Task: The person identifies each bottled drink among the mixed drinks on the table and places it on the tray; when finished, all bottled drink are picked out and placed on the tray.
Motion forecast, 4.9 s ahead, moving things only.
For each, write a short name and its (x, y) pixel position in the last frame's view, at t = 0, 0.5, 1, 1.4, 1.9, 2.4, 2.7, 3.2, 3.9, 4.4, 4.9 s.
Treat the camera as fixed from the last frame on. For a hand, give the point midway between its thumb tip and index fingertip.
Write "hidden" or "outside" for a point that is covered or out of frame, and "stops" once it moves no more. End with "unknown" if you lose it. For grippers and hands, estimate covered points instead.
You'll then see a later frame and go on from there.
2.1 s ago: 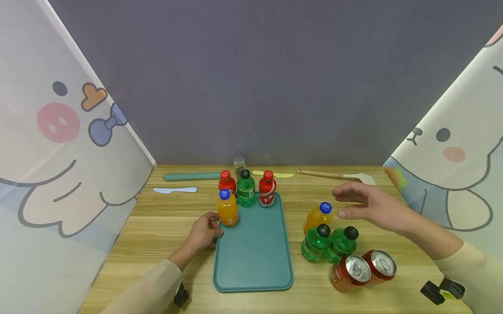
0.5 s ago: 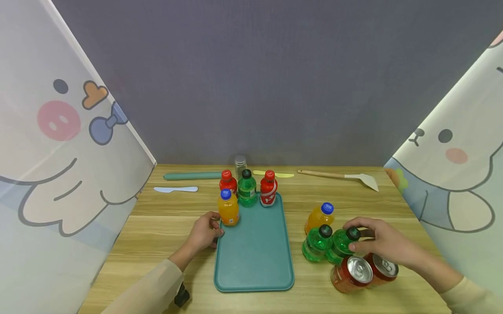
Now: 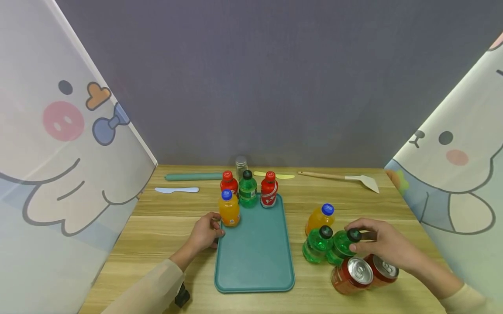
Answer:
green soda bottle with black cap: (342, 247) (348, 239) (359, 222) (358, 200) (309, 188) (275, 192) (264, 198) (252, 206) stops
right hand: (352, 243) (361, 234) (377, 213) (375, 191) (320, 178) (278, 183) (263, 189) (249, 196) (246, 200) (246, 201) (252, 199)

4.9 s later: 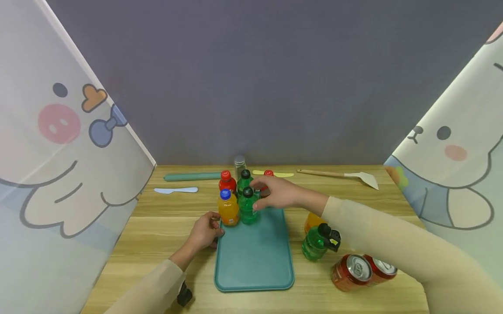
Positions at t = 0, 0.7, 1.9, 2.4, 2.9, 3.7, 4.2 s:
orange soda bottle with blue cap: (309, 220) (309, 220) (309, 220) (315, 214) (318, 213) (292, 200) (278, 204)
right hand: (250, 198) (300, 191) (323, 214) (323, 214) (325, 207) (295, 190) (278, 196)

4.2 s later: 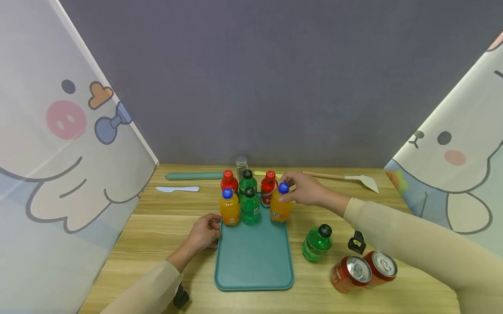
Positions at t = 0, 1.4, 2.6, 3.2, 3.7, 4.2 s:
right hand: (280, 196) (277, 198) (325, 230) (322, 242) stops

